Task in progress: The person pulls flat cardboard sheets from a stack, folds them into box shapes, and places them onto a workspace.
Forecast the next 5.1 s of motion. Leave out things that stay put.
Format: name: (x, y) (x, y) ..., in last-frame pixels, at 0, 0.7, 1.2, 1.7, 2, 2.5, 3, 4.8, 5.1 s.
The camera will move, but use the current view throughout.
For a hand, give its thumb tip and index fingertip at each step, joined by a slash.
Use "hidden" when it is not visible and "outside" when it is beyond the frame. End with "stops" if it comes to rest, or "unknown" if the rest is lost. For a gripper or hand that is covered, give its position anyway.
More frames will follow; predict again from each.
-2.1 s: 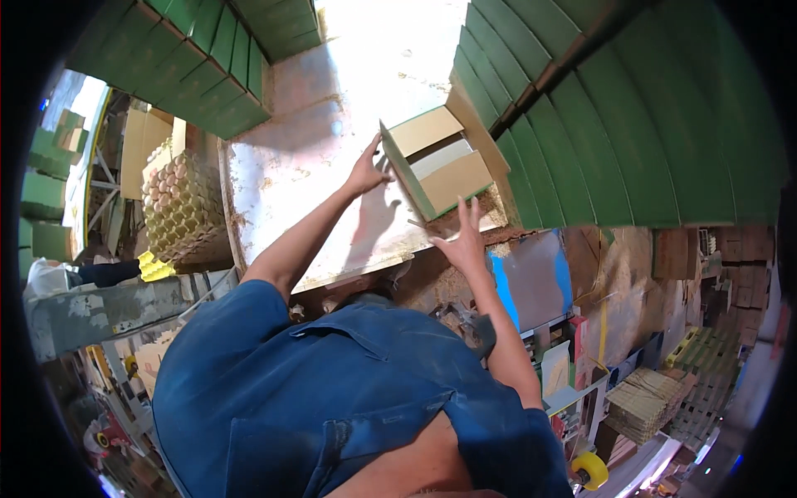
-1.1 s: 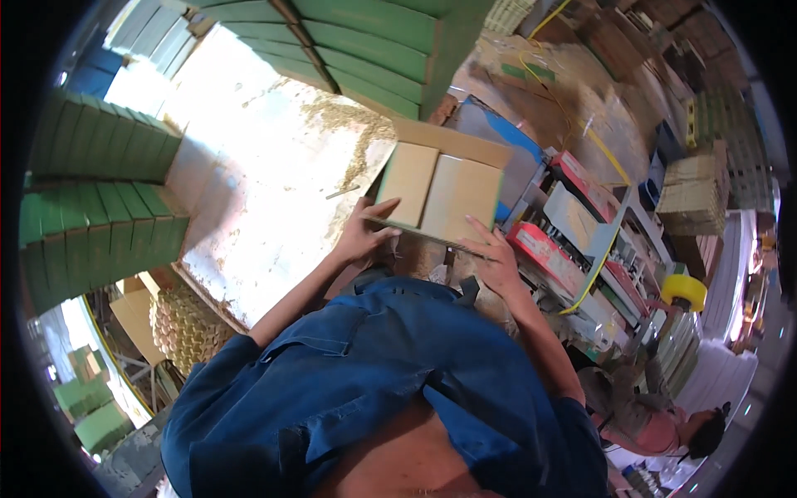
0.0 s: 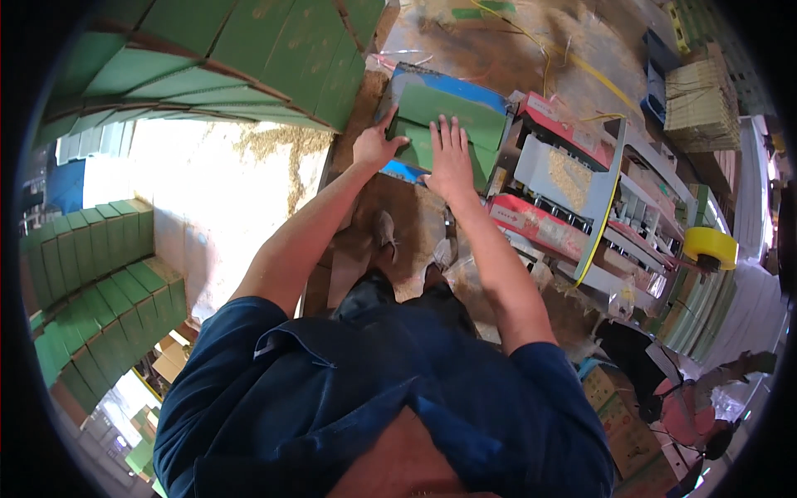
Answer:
green cardboard box: (448, 134) (540, 158) hidden hidden hidden hidden hidden hidden hidden
green cardboard box: hidden hidden hidden hidden hidden (521, 59) (452, 136) hidden hidden
left hand: (409, 142)/(395, 105) (491, 165)/(492, 127) (402, 173)/(409, 145) unknown
right hand: (428, 165)/(438, 124) (446, 271)/(446, 250) (527, 156)/(533, 124) unknown

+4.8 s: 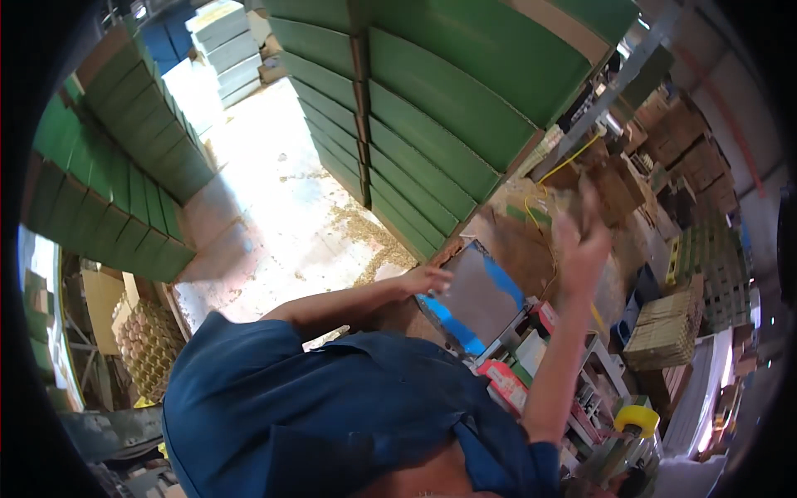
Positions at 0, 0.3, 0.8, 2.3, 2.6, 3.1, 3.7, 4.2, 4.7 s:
green cardboard box: (511, 56) (498, 45) (619, 285) (492, 301) (508, 313) (518, 319) (543, 348) hidden hidden
green cardboard box: (458, 112) (458, 112) (458, 112) (458, 112) (458, 112) (458, 112) (458, 112) (476, 87) (596, 258)
left hand: (447, 294)/(452, 285) (499, 199)/(505, 188) (548, 243)/(574, 242) (453, 294)/(464, 262) (471, 300)/(489, 273) (476, 303)/(492, 283) (475, 344)/(487, 328) (475, 217)/(495, 209) (508, 227)/(539, 236)
right hand: (545, 237)/(566, 213) (519, 58)/(533, 30) (660, 320)/(670, 307) (459, 322)/(487, 295) (485, 340)/(502, 317) (496, 337)/(506, 326) (504, 341)/(513, 328) (466, 134)/(477, 127) (601, 300)/(603, 290)

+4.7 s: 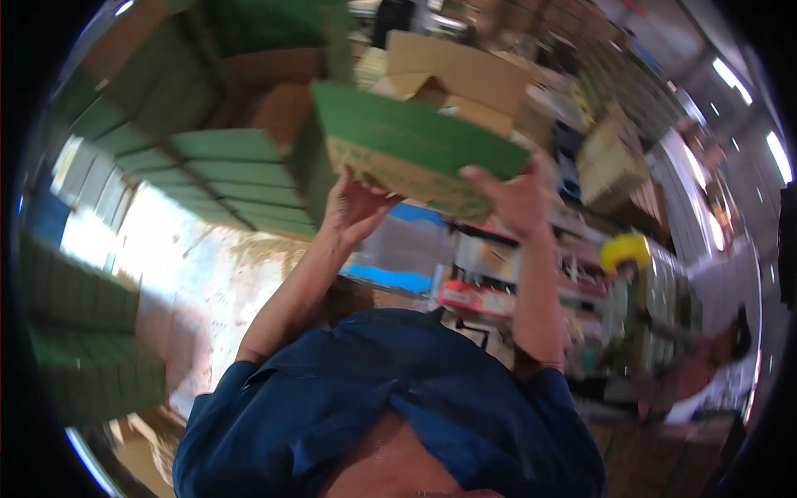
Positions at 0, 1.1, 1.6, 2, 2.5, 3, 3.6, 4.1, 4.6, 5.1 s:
green cardboard box: (430, 134) (395, 241) (400, 245) (439, 253) (479, 258) hidden hidden hidden hidden hidden
green cardboard box: (255, 124) (255, 124) (255, 124) (255, 124) (255, 124) (255, 124) (416, 155) (401, 228) (392, 235) (398, 237)
left hand: (336, 166)/(380, 153) (370, 248)/(361, 225) (373, 248)/(371, 220) (418, 259)/(418, 236) (441, 273)/(444, 250) (330, 208)/(343, 198) (341, 195)/(369, 184) (365, 252)/(372, 250) (369, 248)/(358, 232) (359, 249)/(362, 221)
right hand: (458, 167)/(461, 158) (420, 194)/(428, 180) (393, 267)/(389, 233) (434, 285)/(433, 260) (448, 323)/(451, 310) (288, 173)/(290, 142) (444, 192)/(453, 174) (427, 269)/(422, 248) (426, 218)/(429, 204) (378, 264)/(379, 232)

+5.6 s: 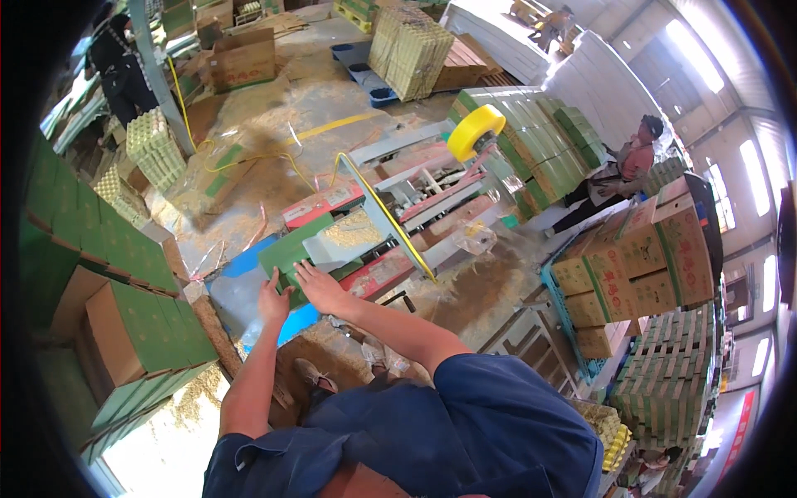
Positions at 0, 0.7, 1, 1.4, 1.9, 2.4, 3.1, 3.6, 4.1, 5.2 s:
green cardboard box: (311, 259) (334, 250) hidden hidden hidden hidden hidden hidden hidden hidden
green cardboard box: (118, 336) (118, 336) (118, 336) (102, 338) (194, 266) (259, 297) (258, 297) (325, 247) (286, 299) hidden
green cardboard box: (161, 345) (161, 345) (161, 345) (161, 345) (161, 345) (161, 345) (161, 345) (161, 345) (161, 345) (248, 267)
left hand: (290, 290)/(275, 267) (288, 341)/(288, 340) (208, 378)/(204, 360) (175, 382)/(182, 355) (202, 332)/(205, 294) (266, 335)/(250, 328) (254, 321)/(228, 305) (314, 270)/(302, 252) (231, 357)/(229, 345) (232, 334)/(226, 325)
right hand: (309, 294)/(295, 277) (324, 314)/(311, 302) (166, 361)/(135, 328) (130, 365)/(128, 352) (232, 269)/(225, 245) (320, 306)/(301, 299) (276, 321)/(250, 304) (337, 314)/(322, 298) (193, 349)/(173, 328) (291, 286)/(277, 272)

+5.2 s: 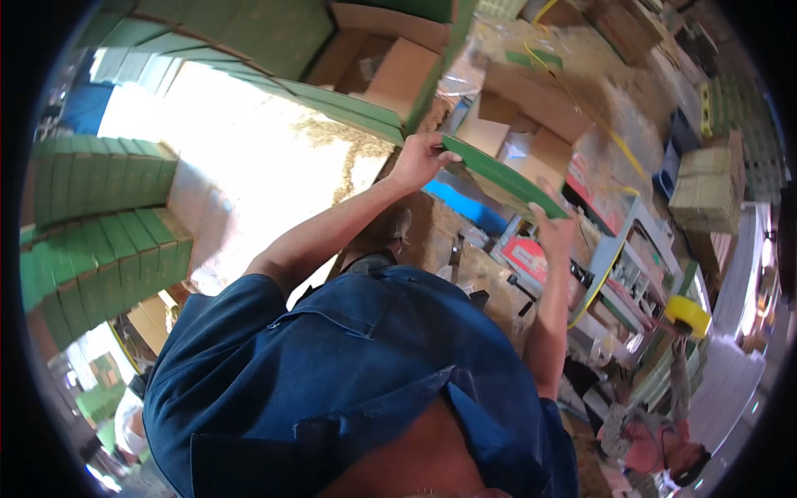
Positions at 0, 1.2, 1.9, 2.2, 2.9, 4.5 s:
green cardboard box: (517, 147) (547, 197) (569, 228) hidden hidden hidden
green cardboard box: (371, 72) (371, 72) (382, 74) (376, 76) (493, 170) (559, 225)
left hand: (453, 158)/(458, 148) (500, 192)/(514, 169) (330, 110)/(312, 90) (321, 89)/(320, 81) (446, 180)/(446, 170) (380, 166)/(367, 153)
right hand: (531, 206)/(537, 186) (505, 230)/(513, 205) (405, 131)/(422, 98) (398, 114)/(408, 96) (500, 225)/(506, 212) (445, 188)/(459, 157)

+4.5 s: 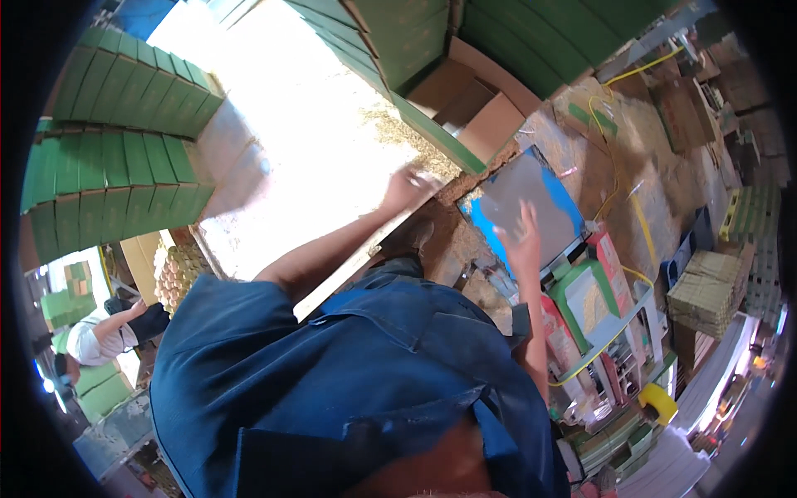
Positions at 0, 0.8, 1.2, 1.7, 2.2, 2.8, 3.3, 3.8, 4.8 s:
green cardboard box: (467, 106) (540, 207) (545, 233) (548, 234) (563, 255) (581, 287) (578, 356) hidden hidden
left hand: (437, 185)/(428, 167) (475, 202)/(482, 190) (504, 208)/(502, 193) (504, 208)/(517, 181) (513, 222)/(532, 210) (533, 273)/(557, 253) outside unknown
right hand: (497, 231)/(518, 205) (523, 267)/(526, 252) (554, 260)/(565, 254) (504, 235)/(542, 207) (524, 255)/(549, 229) (522, 292)/(541, 278) unknown

